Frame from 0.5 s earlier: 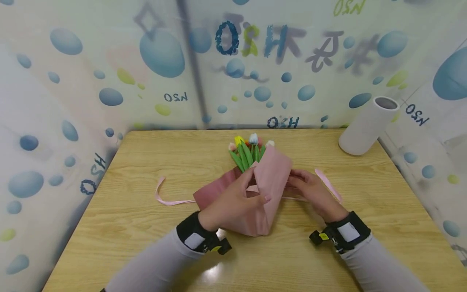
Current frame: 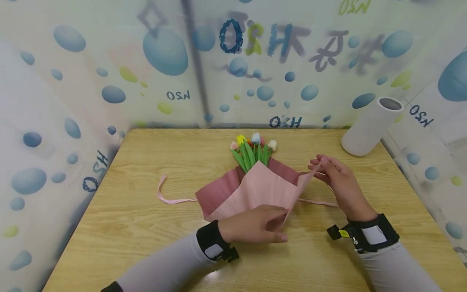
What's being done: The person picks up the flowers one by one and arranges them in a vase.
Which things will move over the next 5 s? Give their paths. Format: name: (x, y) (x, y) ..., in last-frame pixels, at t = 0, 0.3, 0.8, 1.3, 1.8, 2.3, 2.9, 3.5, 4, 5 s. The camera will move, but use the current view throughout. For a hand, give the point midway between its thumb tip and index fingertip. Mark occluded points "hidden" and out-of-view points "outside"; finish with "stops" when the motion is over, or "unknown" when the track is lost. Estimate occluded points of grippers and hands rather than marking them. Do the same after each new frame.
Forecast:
pink wrapping paper: (255, 191) (256, 193) (258, 195) (262, 201) (262, 202) (261, 198) (259, 185) (260, 180) (262, 182) (260, 205)
bunch of mixed-color tulips: (247, 154) (247, 154) (247, 154) (247, 154) (247, 154) (247, 153) (246, 146) (245, 142) (245, 146) (245, 146)
pink ribbon: (328, 204) (328, 204) (328, 204) (328, 204) (328, 204) (328, 204) (335, 183) (332, 175) (330, 167) (330, 167)
left hand: (283, 229) (285, 235) (282, 236) (253, 219) (236, 216) (234, 211) (233, 197) (232, 181) (226, 182) (222, 201)
right hand: (315, 158) (319, 153) (279, 206) (282, 214) (281, 216) (279, 213) (276, 200) (281, 174) (297, 168) (282, 203)

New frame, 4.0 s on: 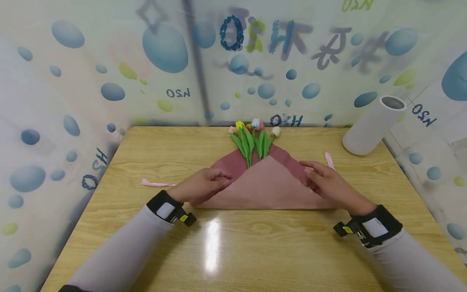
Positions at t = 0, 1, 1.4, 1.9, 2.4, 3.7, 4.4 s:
pink wrapping paper: (263, 182) (260, 204) (256, 201) (254, 197) (252, 196) (252, 196) hidden
left hand: (226, 180) (222, 200) (217, 192) unknown
right hand: (298, 167) (283, 203) (277, 195) (273, 189) (277, 182) (376, 123) (369, 126)

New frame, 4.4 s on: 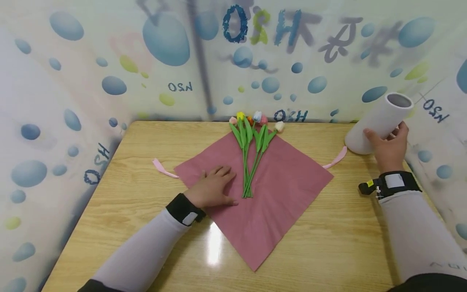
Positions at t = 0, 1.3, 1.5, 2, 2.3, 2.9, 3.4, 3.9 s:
pink wrapping paper: hidden hidden (237, 195) hidden hidden hidden hidden (218, 195)
white vase: (377, 124) (352, 139) (349, 141) (343, 148) (341, 151) (332, 160) (323, 167) (319, 168)
bunch of mixed-color tulips: (245, 140) (232, 142) (230, 143) hidden hidden hidden (217, 135) (217, 135)
right hand: (378, 123) (353, 139) (350, 142) (344, 148) (341, 151) (330, 160) (322, 167) (318, 169)

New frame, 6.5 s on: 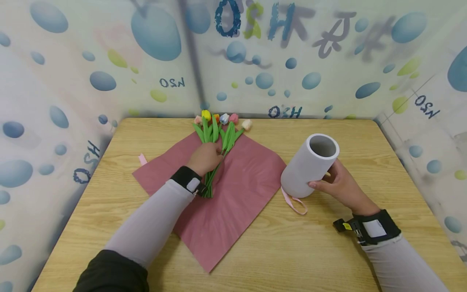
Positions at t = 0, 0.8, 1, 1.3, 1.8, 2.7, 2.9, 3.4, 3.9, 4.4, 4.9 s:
pink tulip: (225, 148) (229, 134) (231, 126) (232, 117) (234, 111) (246, 91) (255, 86) (277, 91) (297, 107) (309, 116) (313, 122)
left hand: (216, 157) (222, 140) (227, 134) (230, 126) (236, 120) (251, 98) (261, 94) (282, 101) (299, 121) (306, 132) (307, 139)

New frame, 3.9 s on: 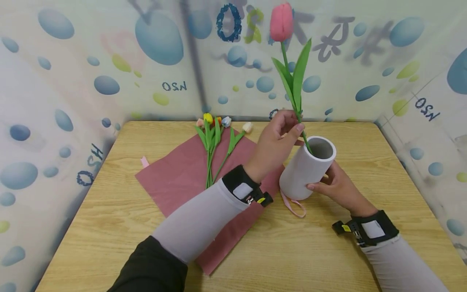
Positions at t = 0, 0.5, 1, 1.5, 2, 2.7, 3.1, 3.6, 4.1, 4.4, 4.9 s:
pink tulip: (297, 109) (309, 118) (313, 125) (314, 135) stops
left hand: (299, 123) (306, 134) (307, 141) (305, 143) (303, 142) (251, 128) (231, 141) (224, 157) (220, 161) (221, 161) (221, 153)

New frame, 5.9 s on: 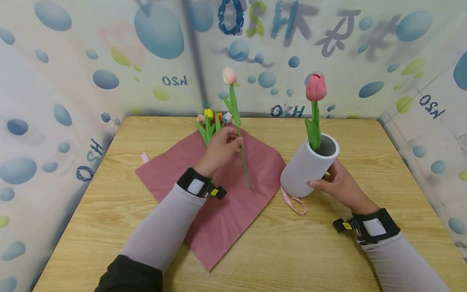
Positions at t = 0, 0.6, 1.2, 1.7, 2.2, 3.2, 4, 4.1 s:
cream tulip: (239, 127) (240, 126) (246, 111) (255, 91) (264, 89) (291, 94) (322, 121) (322, 125)
left hand: (237, 136) (240, 135) (248, 122) (262, 100) (272, 98) (299, 111) (315, 132) (314, 134)

